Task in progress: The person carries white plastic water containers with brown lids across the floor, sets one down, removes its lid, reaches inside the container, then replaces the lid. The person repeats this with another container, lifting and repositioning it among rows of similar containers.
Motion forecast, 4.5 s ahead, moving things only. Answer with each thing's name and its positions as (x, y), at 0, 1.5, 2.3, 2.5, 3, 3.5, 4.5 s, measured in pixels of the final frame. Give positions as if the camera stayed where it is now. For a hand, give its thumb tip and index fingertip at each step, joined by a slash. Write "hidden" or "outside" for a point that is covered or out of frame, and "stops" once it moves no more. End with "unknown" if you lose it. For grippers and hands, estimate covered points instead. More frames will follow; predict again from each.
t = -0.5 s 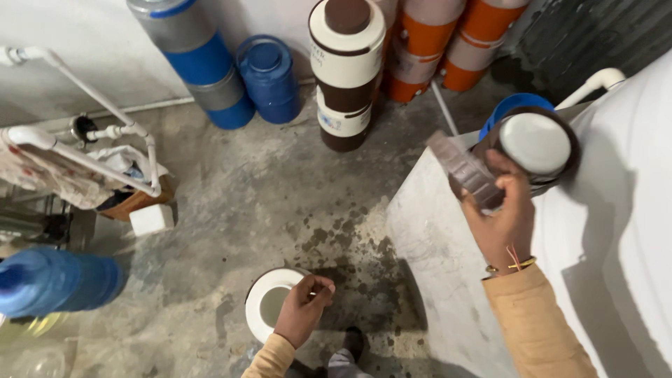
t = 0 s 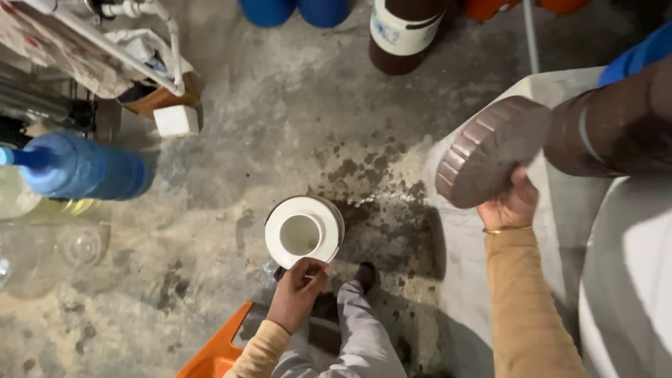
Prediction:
brown ribbed round lid: (491, 152) (457, 170) (452, 196) (458, 193) (419, 224) (393, 241) (390, 223)
left hand: (324, 274)/(324, 272) (325, 279)/(323, 278) (323, 265)/(322, 262) (318, 268)/(316, 267) (299, 267)/(298, 265) (284, 261)/(279, 249) (281, 234)/(271, 218)
right hand: (503, 151)/(492, 136) (472, 167)/(475, 156) (440, 186)/(458, 174) (447, 188)/(463, 174) (416, 217)/(433, 216) (404, 248)/(404, 241) (394, 219)/(416, 221)

